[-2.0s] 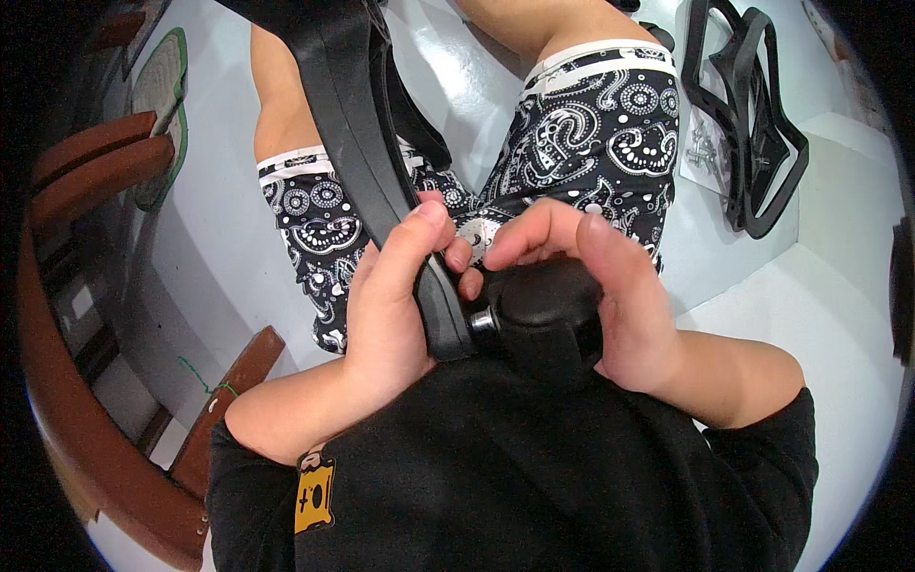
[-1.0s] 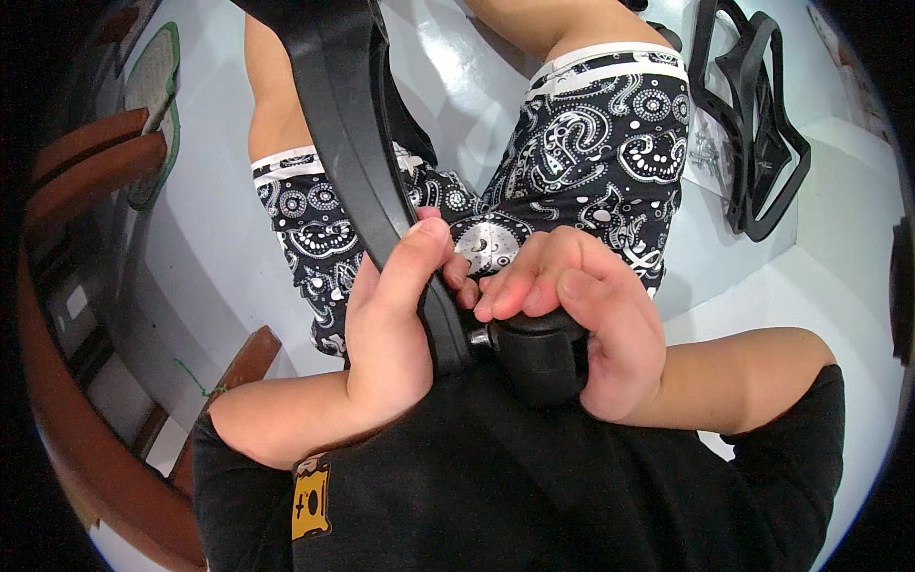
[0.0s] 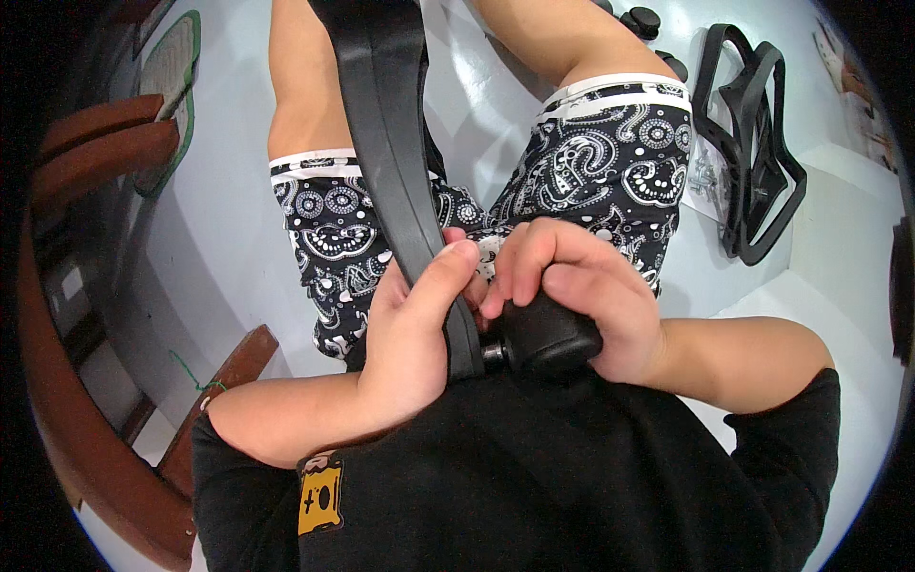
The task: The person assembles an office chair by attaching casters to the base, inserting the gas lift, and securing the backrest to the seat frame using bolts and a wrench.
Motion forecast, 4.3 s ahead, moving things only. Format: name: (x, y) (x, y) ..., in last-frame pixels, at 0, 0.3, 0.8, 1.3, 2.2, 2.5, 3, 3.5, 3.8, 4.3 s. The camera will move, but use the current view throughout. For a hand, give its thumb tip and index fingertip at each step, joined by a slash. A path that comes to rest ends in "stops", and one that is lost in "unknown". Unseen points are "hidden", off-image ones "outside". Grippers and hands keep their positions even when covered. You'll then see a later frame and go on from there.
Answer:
black five-star chair base: (379, 79) (380, 90) (408, 90) (408, 84) (388, 55) (381, 59) (367, 89) (357, 127) (384, 94) (389, 60)
black caster wheel: (546, 337) (534, 337) (523, 348) (559, 329) (519, 332) (512, 340) (494, 376) (494, 350) (528, 329) (486, 387)
left hand: (460, 235)/(460, 240) (458, 237)/(456, 239) (485, 243)/(482, 234) (488, 241)/(487, 239) (417, 196)/(448, 225) (430, 207)/(453, 253) (421, 225)/(437, 277) (398, 209)/(425, 262) (391, 183)/(455, 206) (390, 189)/(422, 204)
right hand: (556, 266)/(522, 296) (547, 300)/(525, 318) (590, 468)/(564, 412) (591, 306)/(542, 272) (518, 287)/(502, 299) (506, 298)/(501, 309) (521, 346)/(492, 354) (516, 317)/(484, 323) (543, 258)/(509, 285) (492, 376)/(479, 368)

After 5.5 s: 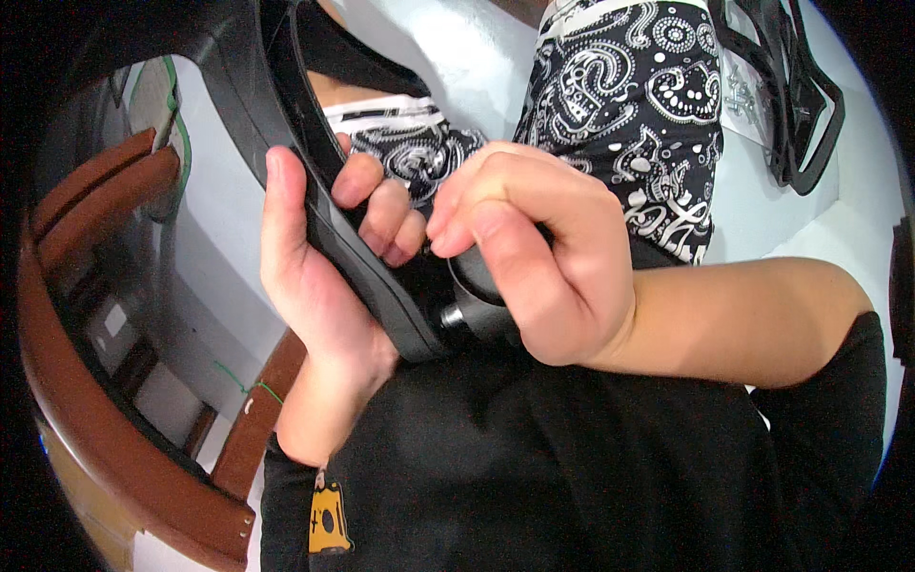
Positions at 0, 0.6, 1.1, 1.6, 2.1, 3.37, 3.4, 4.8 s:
black five-star chair base: (250, 43) (212, 54) (221, 106) (209, 47) (203, 68) (218, 46) (218, 44) (252, 24)
black caster wheel: (486, 289) (433, 246) (450, 229) (497, 218) (485, 249) (483, 277) (484, 275) (517, 348)
left hand: (261, 151)/(339, 141) (224, 153)/(293, 148) (202, 142)/(266, 143) (212, 149)/(275, 131) (220, 139)/(265, 156) (238, 135)/(291, 142) (238, 133)/(291, 140) (315, 136)/(370, 161)
right hand: (484, 217)/(460, 243) (374, 274)/(377, 240) (439, 295)/(396, 191) (444, 138)/(445, 195) (407, 164)/(419, 226) (438, 336)/(412, 259) (441, 335)/(412, 258) (577, 540)/(504, 463)

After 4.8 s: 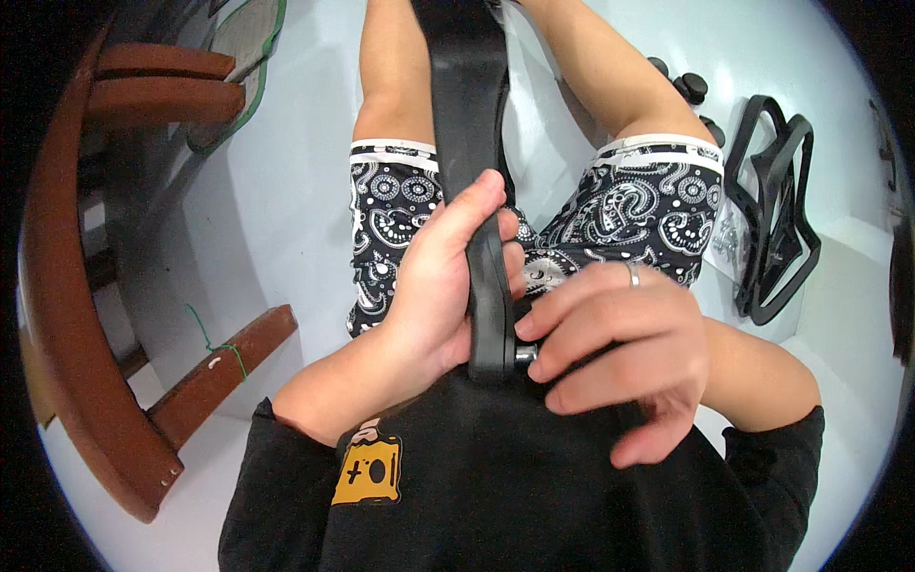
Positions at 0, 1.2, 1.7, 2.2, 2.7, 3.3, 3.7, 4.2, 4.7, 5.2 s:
black five-star chair base: (466, 57) (524, 104) (544, 94) (580, 114) (600, 100) (573, 61) (602, 40) outside (503, 12) (505, 21)
black caster wheel: (543, 357) (555, 410) (569, 408) (603, 395) (581, 361) (573, 374) (615, 404) (510, 201) (532, 207) (531, 202)
black caster wheel: hidden hidden hidden (728, 169) (728, 169) (672, 140) (692, 120) (706, 205) (684, 317) (668, 331)
left hand: (487, 167)/(501, 201) (522, 300)/(524, 248) (518, 264)/(524, 227) (571, 264)/(570, 234) (578, 287)/(569, 231) outside unknown
right hand: (603, 460)/(559, 402) (580, 403)/(583, 412) (628, 448)/(628, 438) (665, 418)/(676, 414) (643, 376)/(613, 344) (671, 153)/(676, 130) (673, 130)/(695, 96) (688, 212)/(680, 136) (610, 341)/(662, 272) (679, 379)/(670, 342)

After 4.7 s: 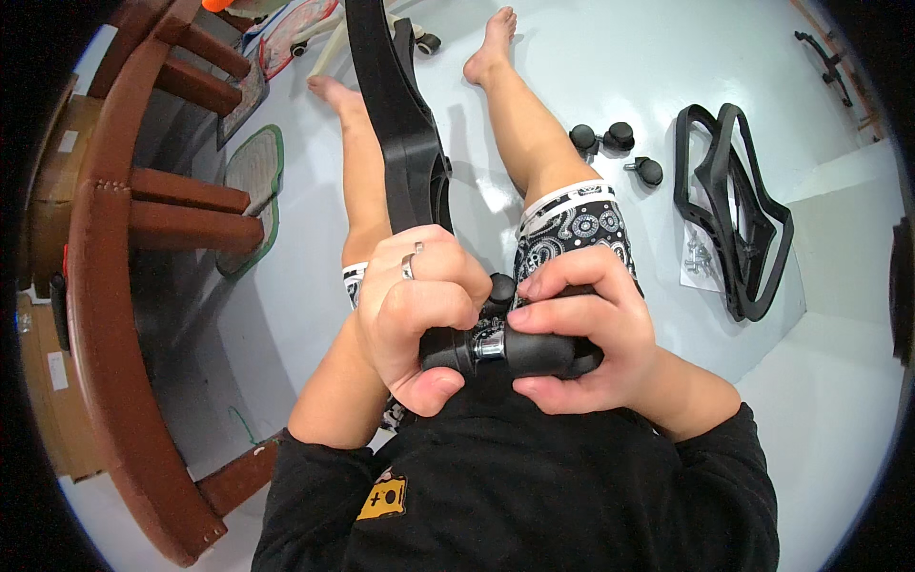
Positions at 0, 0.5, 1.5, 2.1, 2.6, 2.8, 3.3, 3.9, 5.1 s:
black five-star chair base: (415, 157) (420, 162) (428, 166) (446, 157) (453, 159) (449, 163) (461, 158) (432, 159) (404, 137)
black caster wheel: (497, 293) (498, 289) (498, 301) (496, 297) (497, 303) (497, 305) (497, 292) (497, 277) (475, 168)
black caster wheel: (550, 343) (529, 355) (557, 355) (577, 375) (570, 349) (563, 359) (559, 355) (515, 362) hidden
black caster wheel: (648, 172) (648, 172) (648, 172) (648, 172) (648, 172) (648, 172) (648, 172) (639, 166) (521, 278)
left hand: (466, 388)/(470, 314) (472, 400)/(466, 341) (479, 427)/(499, 405) (495, 463)/(559, 394) (507, 431)/(548, 410) (505, 441)/(545, 427) (517, 453)/(542, 415) (474, 406)/(501, 390) (345, 415)/(390, 230)
right hand: (515, 376)/(511, 318) (548, 387)/(535, 363) (539, 366)/(519, 353) (558, 269)/(513, 278) (587, 270)/(539, 262) (594, 280)/(540, 271) (580, 273)/(503, 292) (624, 175)/(640, 155) (489, 337)/(514, 257)

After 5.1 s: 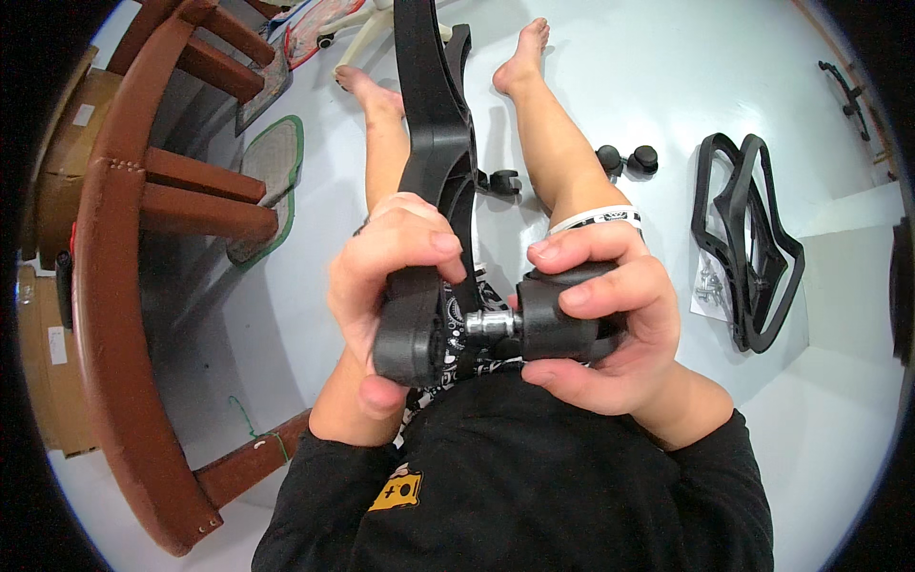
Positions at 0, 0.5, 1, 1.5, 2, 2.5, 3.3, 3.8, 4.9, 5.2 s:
black five-star chair base: (442, 150) (429, 144) (455, 140) (471, 140) (477, 161) (490, 154) (439, 118) (422, 120) (461, 148) (460, 154)
black caster wheel: (503, 183) (481, 164) (506, 159) (518, 154) (529, 166) (552, 156) (495, 135) (482, 131) (508, 157) (502, 161)
black caster wheel: (560, 315) (525, 348) (583, 307) (596, 318) (600, 333) (601, 331) (573, 342) (529, 328) (554, 409) (558, 420)
left hand: (378, 442)/(438, 260) (457, 427)/(499, 326) (493, 450)/(560, 366) (526, 435)/(558, 397) (520, 490)/(557, 416) (492, 469)/(532, 426) (426, 497)/(545, 296) (346, 449)/(440, 263) (503, 475)/(576, 389) (489, 511)/(599, 389)
right hand: (521, 367)/(560, 297) (504, 403)/(526, 349) (588, 246)/(544, 214) (669, 273)/(578, 229) (659, 299)/(571, 254) (582, 299)/(532, 254) (528, 344)/(529, 298) (504, 379)/(500, 281) (575, 289)/(529, 270) (623, 315)/(554, 294)

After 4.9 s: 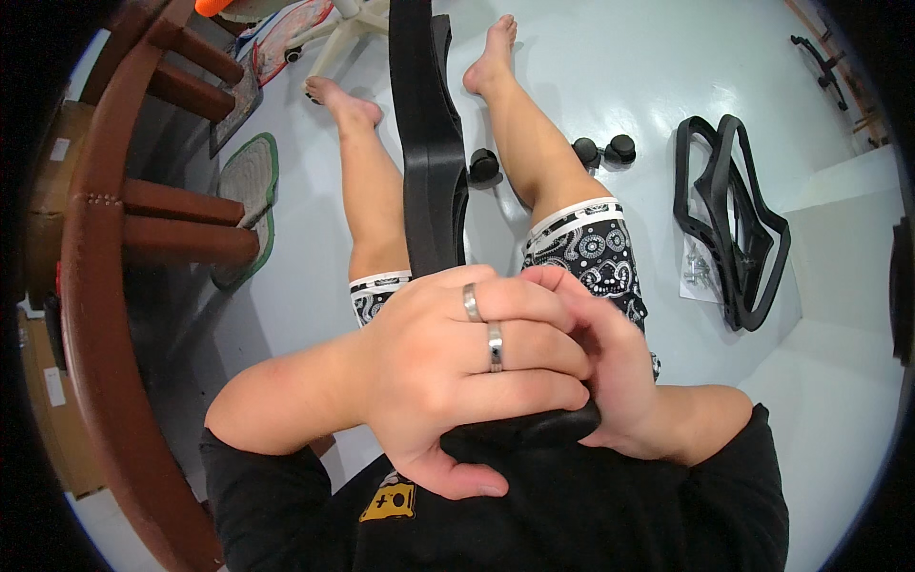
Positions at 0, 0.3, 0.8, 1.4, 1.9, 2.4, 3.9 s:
black five-star chair base: (435, 160) (433, 167) (439, 172) (430, 192) (454, 203) (445, 208) (482, 161)
black caster wheel: (483, 166) (477, 171) (486, 174) (477, 182) (496, 204) (481, 211) (530, 162)
black caster wheel: (550, 419) (558, 428) (560, 436) (557, 433) (560, 434) (583, 438) (592, 420)
left hand: (507, 485)/(571, 394) (497, 521)/(594, 392) (493, 526)/(536, 417) (487, 490)/(501, 406) (521, 506)/(490, 401) (507, 478)/(501, 385) (527, 517)/(578, 388)
right hand: (562, 292)/(514, 277) (613, 315)/(541, 300) (588, 352)/(556, 303) (574, 390)/(529, 348) (574, 395)/(529, 348) (564, 375)/(524, 347) (591, 338)/(539, 265)

